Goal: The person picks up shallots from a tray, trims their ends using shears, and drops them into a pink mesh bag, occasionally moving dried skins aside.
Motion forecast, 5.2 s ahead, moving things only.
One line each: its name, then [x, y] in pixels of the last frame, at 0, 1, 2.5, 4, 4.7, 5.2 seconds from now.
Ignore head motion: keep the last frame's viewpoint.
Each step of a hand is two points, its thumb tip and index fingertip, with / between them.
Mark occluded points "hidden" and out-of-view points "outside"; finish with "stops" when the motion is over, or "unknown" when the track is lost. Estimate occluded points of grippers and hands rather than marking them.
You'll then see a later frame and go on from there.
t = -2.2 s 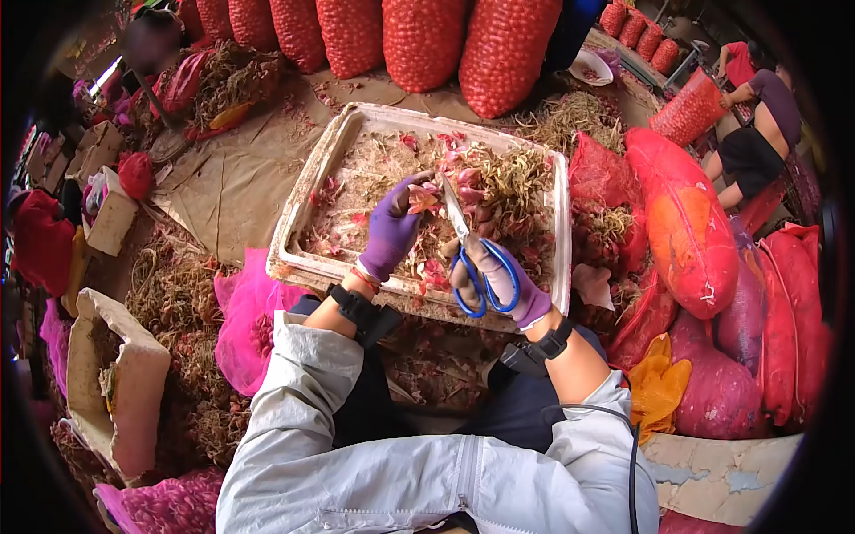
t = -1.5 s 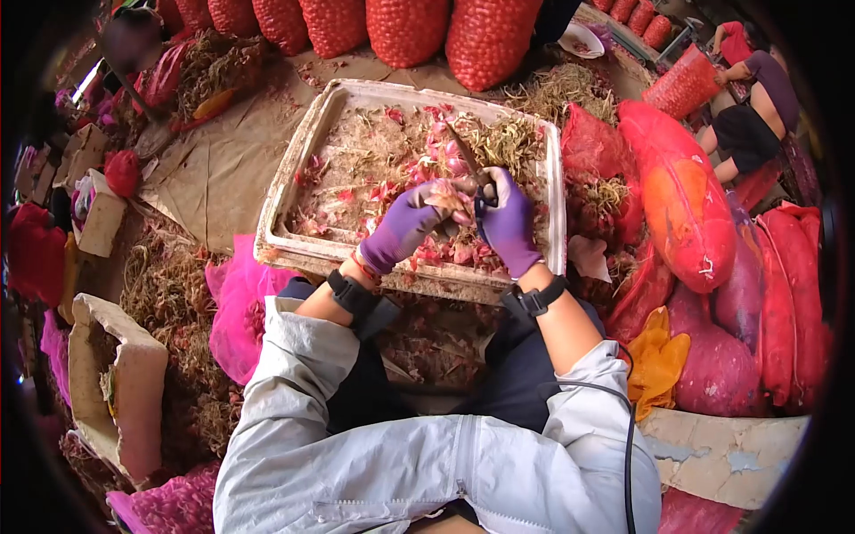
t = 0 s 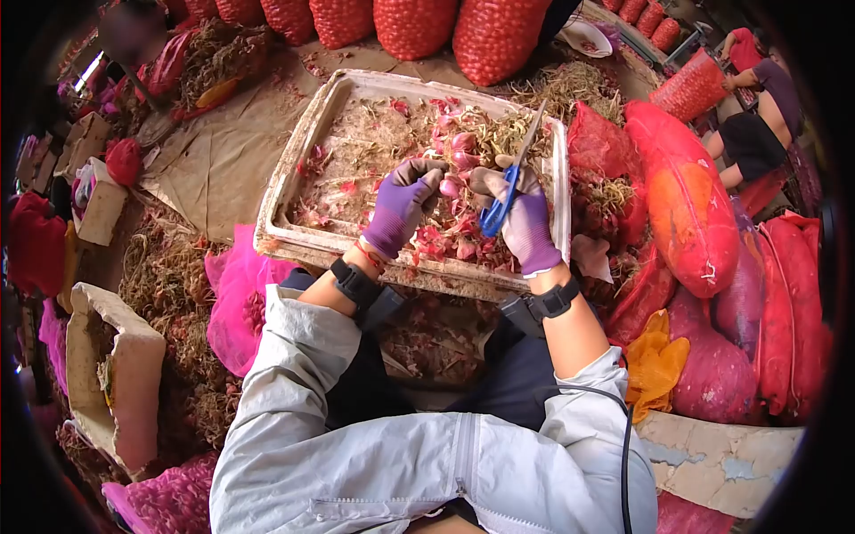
blue-handled shears: [513, 175] [498, 181] [491, 178] [488, 181] [465, 197] [496, 182]
small shallot cluster: hidden hidden [462, 162] [458, 194] [438, 212] [455, 195]
left hand: [437, 172]/[447, 169] [249, 172]/[263, 163] [467, 180]/[449, 165] [449, 204]/[448, 201] [428, 185]/[436, 192] [423, 171]/[430, 176]
right hand: [485, 180]/[494, 162] [483, 177]/[483, 177] [476, 171]/[478, 188] [460, 198]/[475, 176] [453, 204]/[460, 178] [476, 187]/[488, 166]

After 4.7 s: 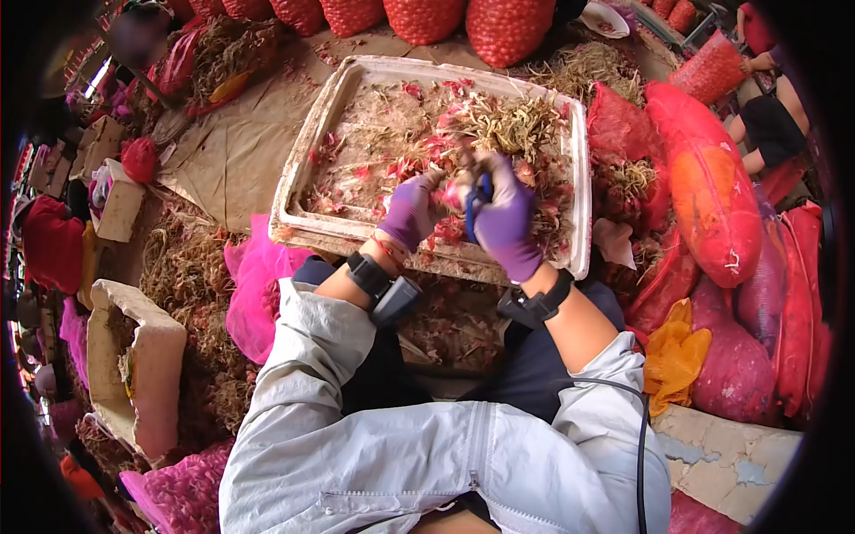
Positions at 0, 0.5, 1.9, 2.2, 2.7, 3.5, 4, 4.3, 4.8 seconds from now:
blue-handled shears: [477, 179] [510, 163] [453, 197] [483, 167] [500, 166] [441, 198] [478, 173] [496, 165] [485, 173]
small shallot cluster: [450, 195] [468, 177] [413, 160] [451, 175] [451, 184] [407, 159] [454, 175] [462, 182] [457, 173]
left hand: [441, 168]/[449, 174] [434, 154]/[443, 159] [397, 142]/[428, 136] [434, 154]/[473, 155] [431, 155]/[473, 153] [387, 134]/[426, 120] [439, 158]/[474, 160] [431, 149]/[449, 143] [451, 163]/[461, 170]
right hand: [464, 186]/[470, 159] [489, 169]/[501, 147] [441, 210]/[458, 191] [450, 173]/[465, 158] [475, 176]/[484, 158] [420, 228]/[444, 189] [449, 187]/[463, 162] [470, 178]/[477, 157] [462, 185]/[473, 162]

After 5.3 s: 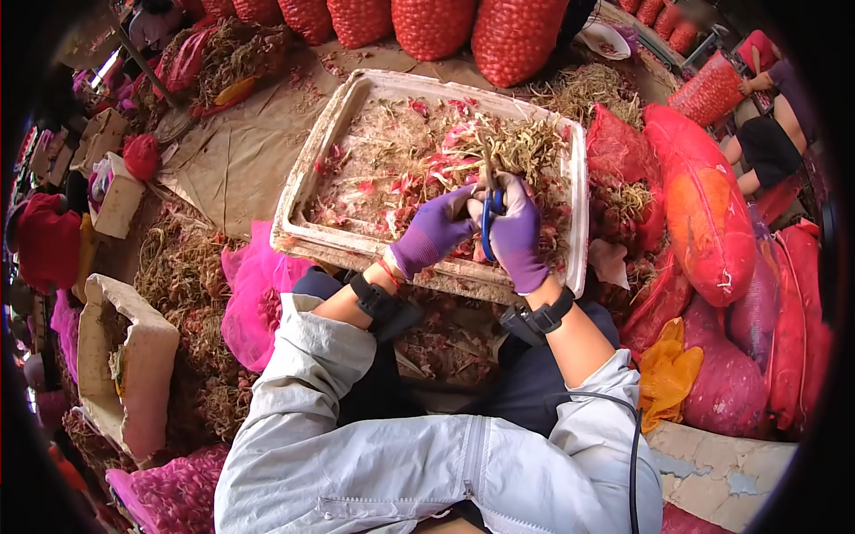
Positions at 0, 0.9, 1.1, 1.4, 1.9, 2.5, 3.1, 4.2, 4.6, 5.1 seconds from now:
blue-handled shears: [489, 191] [560, 165] [506, 199] [480, 204] [480, 206] [480, 211] [493, 207] [466, 174] [515, 166] [487, 184]
small shallot cluster: [474, 200] [465, 211] [447, 189] [444, 190] [442, 190] [442, 192] [445, 193] hidden hidden hidden
pink shallot cluster with dry stems: hidden hidden hidden hidden hidden hidden hidden [456, 160] [483, 174] [465, 181]
left hand: [484, 222]/[487, 186] [465, 216]/[483, 170] [443, 197]/[456, 146] [438, 194]/[457, 149] [434, 190]/[448, 139] [426, 193]/[449, 148] [433, 198]/[453, 151] [308, 172]/[319, 158] [485, 193]/[488, 166] [473, 206]/[478, 173]
right hand: [474, 200]/[484, 179] [537, 167]/[542, 153] [485, 196]/[494, 184] [459, 230]/[484, 190] [460, 226]/[480, 199] [459, 228]/[466, 215] [473, 205]/[471, 210] [456, 185]/[465, 156] [492, 186]/[502, 154] [470, 196]/[478, 168]

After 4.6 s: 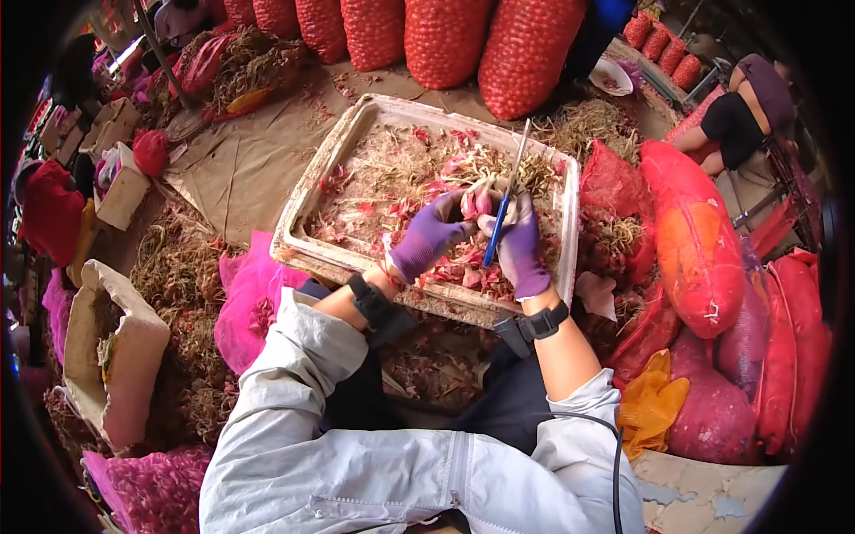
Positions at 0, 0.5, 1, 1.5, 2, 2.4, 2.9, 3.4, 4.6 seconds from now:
blue-handled shears: [506, 196] [480, 212] [485, 207] [447, 233] [446, 230] [448, 239] [461, 233] [478, 219] [453, 222]
pink shallot cluster with dry stems: [476, 203] [458, 209] [451, 217] [419, 191] [420, 192] [418, 196] [430, 199] [449, 210] [425, 188]
left hand: [476, 220]/[481, 195] [465, 232]/[471, 202] [436, 191]/[455, 211] [404, 177]/[419, 202] [396, 176]/[419, 199] [393, 175]/[421, 196] [405, 183]/[429, 205] [434, 200]/[453, 206] [407, 186]/[425, 175]
right hand: [483, 214]/[495, 185] [462, 223]/[472, 196] [466, 219]/[472, 195] [424, 261]/[456, 217] [421, 250]/[452, 226] [428, 250]/[453, 247] [437, 235]/[447, 235] [460, 218]/[471, 203] [454, 240]/[468, 222]

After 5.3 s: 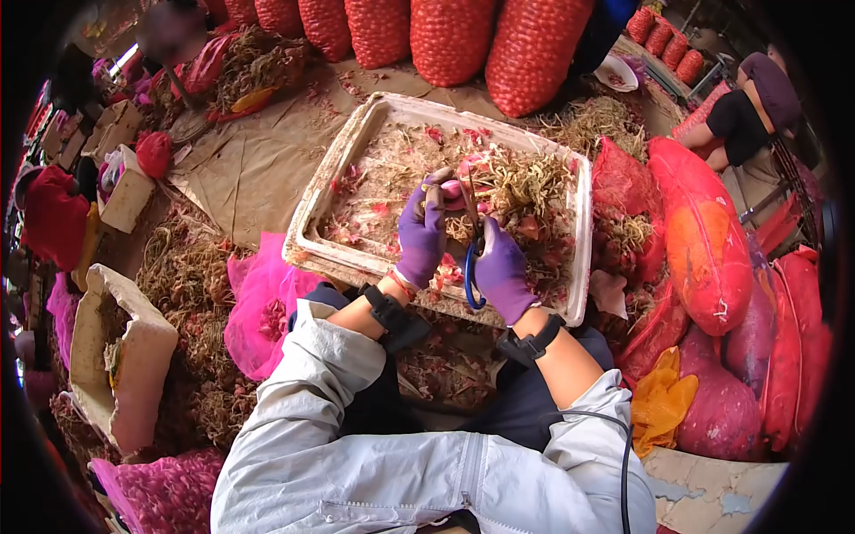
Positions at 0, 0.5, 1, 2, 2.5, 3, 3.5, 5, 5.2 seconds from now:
blue-handled shears: [476, 232] [491, 227] [523, 211] [479, 229] [496, 224] [486, 228] [506, 223] [533, 226] [538, 222]
pink shallot cluster with dry stems: [453, 194] [456, 193] [479, 219] [454, 186] [452, 185] [456, 194] [282, 208] hidden hidden
left hand: [435, 189]/[444, 171] [435, 187]/[450, 172] [467, 207]/[488, 202] [434, 190]/[436, 181] [434, 191]/[435, 180] [433, 195]/[438, 188] [267, 216]/[271, 204] [510, 191]/[501, 187] [494, 178]/[496, 177]
right hand: [458, 246]/[483, 224] [473, 231]/[487, 228] [498, 222]/[508, 199] [471, 244]/[493, 230] [480, 228]/[493, 237] [463, 243]/[492, 232] [510, 210]/[490, 212] [516, 229]/[527, 240] [522, 223]/[528, 238]

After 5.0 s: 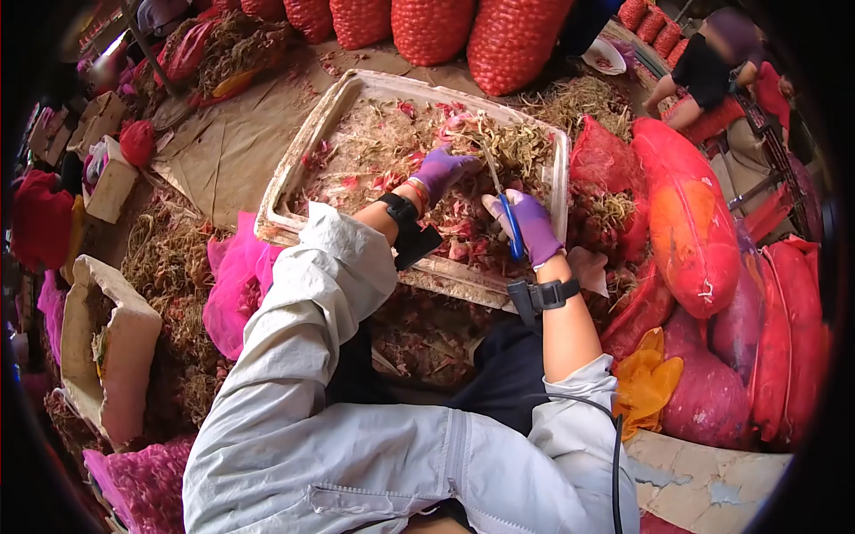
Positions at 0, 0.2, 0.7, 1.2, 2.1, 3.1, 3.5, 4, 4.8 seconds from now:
blue-handled shears: [502, 196] [506, 191] [502, 200] [505, 200] [483, 222] [493, 191] [497, 187] [489, 186] [490, 182]
shallot with dry brown skin: hidden hidden hidden hidden [420, 197] [455, 199] stops
left hand: [479, 161]/[471, 158] [462, 148]/[465, 148] [482, 182]/[470, 177] [490, 164]/[487, 169] [423, 179]/[428, 183] [454, 213]/[458, 191] [456, 216]/[454, 187] [457, 221]/[457, 197] [454, 215]/[460, 188]
right hand: [484, 198]/[497, 211] [488, 191]/[497, 208] [493, 214]/[501, 209] [492, 211]/[500, 211] [475, 221]/[470, 240] [469, 197]/[478, 185] [469, 197]/[479, 179] stops

